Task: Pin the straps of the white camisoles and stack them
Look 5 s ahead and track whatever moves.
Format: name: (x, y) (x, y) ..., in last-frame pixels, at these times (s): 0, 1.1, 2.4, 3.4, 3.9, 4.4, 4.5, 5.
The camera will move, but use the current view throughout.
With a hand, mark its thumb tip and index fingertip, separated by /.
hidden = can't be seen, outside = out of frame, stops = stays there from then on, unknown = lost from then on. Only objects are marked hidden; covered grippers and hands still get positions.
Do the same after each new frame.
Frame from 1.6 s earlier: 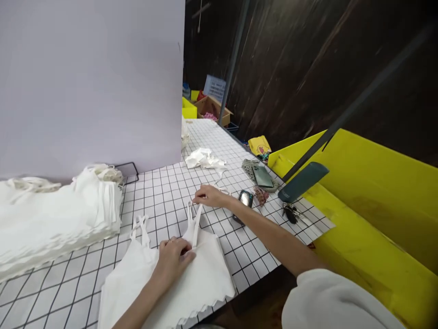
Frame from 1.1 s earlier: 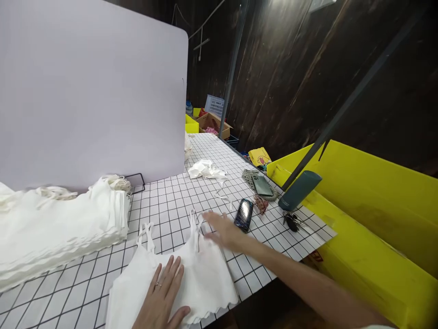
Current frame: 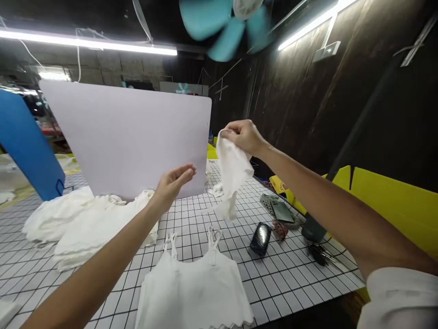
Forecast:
white camisole: (233, 169) (190, 212) (204, 201) (206, 198) (190, 191) (193, 165) (191, 169) (191, 249)
left hand: (195, 171)/(196, 167) (194, 181)/(188, 178) (189, 198)/(191, 191) (175, 175)/(174, 180) (156, 173)/(153, 177) (158, 156)/(153, 159) (156, 163)/(151, 163) (149, 266)/(148, 269)
right hand: (220, 133)/(222, 138) (207, 183)/(203, 189) (209, 157)/(211, 160) (215, 170)/(216, 170) (234, 172)/(236, 172) (225, 156)/(226, 157) (226, 163)/(227, 165) (231, 253)/(234, 259)

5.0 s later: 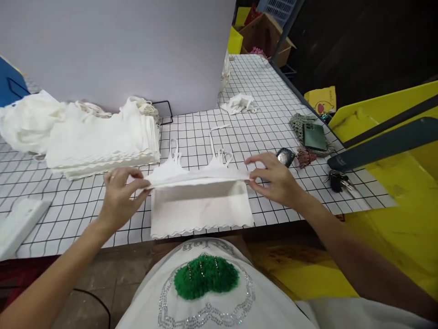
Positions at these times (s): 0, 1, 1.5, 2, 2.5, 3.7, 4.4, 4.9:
white camisole: (198, 177) (201, 202) (202, 202) (200, 203) (197, 204) (198, 202) (204, 204) (203, 204)
left hand: (152, 187)/(151, 189) (156, 192)/(162, 186) (171, 165)/(169, 168) (170, 172)/(172, 176) (161, 161)/(168, 162) (176, 183)/(174, 181) (193, 191)/(189, 190) (192, 190)/(191, 193)
right hand: (246, 180)/(250, 185) (220, 167)/(213, 165) (171, 158)/(176, 166) (159, 152)/(170, 154) (173, 145)/(162, 148) (175, 171)/(176, 174) (194, 178)/(195, 183) (196, 182)/(199, 188)

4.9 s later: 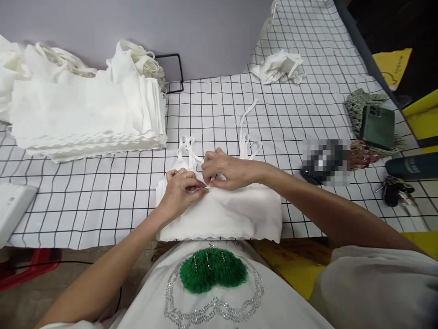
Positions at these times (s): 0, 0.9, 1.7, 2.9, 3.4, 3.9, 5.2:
white camisole: (220, 210) (217, 211) (216, 208) (214, 209) (221, 209) (217, 205) (225, 220)
left hand: (205, 188)/(204, 192) (204, 189)/(195, 195) (172, 189)/(171, 180) (165, 192)/(164, 191) (174, 226)/(182, 205) (216, 166)/(217, 158) (255, 187)/(267, 200)
right hand: (212, 180)/(217, 189) (204, 182)/(204, 189) (232, 151)/(226, 148) (260, 217)/(259, 200) (272, 145)/(267, 149) (234, 111)/(235, 114) (260, 203)/(254, 197)

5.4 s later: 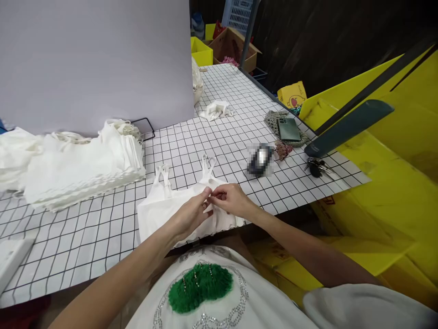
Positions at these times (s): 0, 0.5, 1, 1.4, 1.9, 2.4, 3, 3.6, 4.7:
left hand: (213, 187)/(222, 195) (216, 186)/(213, 192) (205, 175)/(209, 177) (198, 179)/(203, 175) (207, 183)/(206, 184) (206, 182)/(205, 186) (205, 197)/(202, 195) (207, 194)/(205, 198) (207, 194)/(205, 198)
right hand: (208, 199)/(211, 204) (209, 199)/(215, 202) (213, 236)/(213, 244) (207, 167)/(197, 177) (208, 170)/(207, 170) (203, 182)/(206, 183) (210, 179)/(212, 180) (207, 189)/(208, 192) (207, 188)/(208, 193)

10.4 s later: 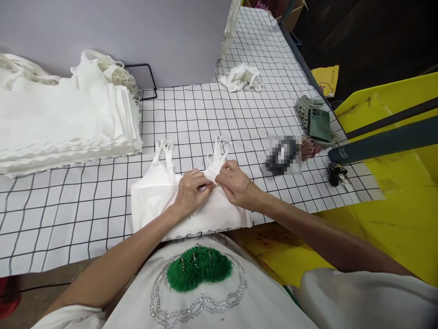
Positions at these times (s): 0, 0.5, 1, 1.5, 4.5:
white camisole: (193, 207) (194, 207) (193, 207) (195, 204) (194, 181)
right hand: (221, 180)/(218, 188) (221, 181)/(216, 189) (223, 177)/(222, 180) (226, 125)/(228, 133) unknown

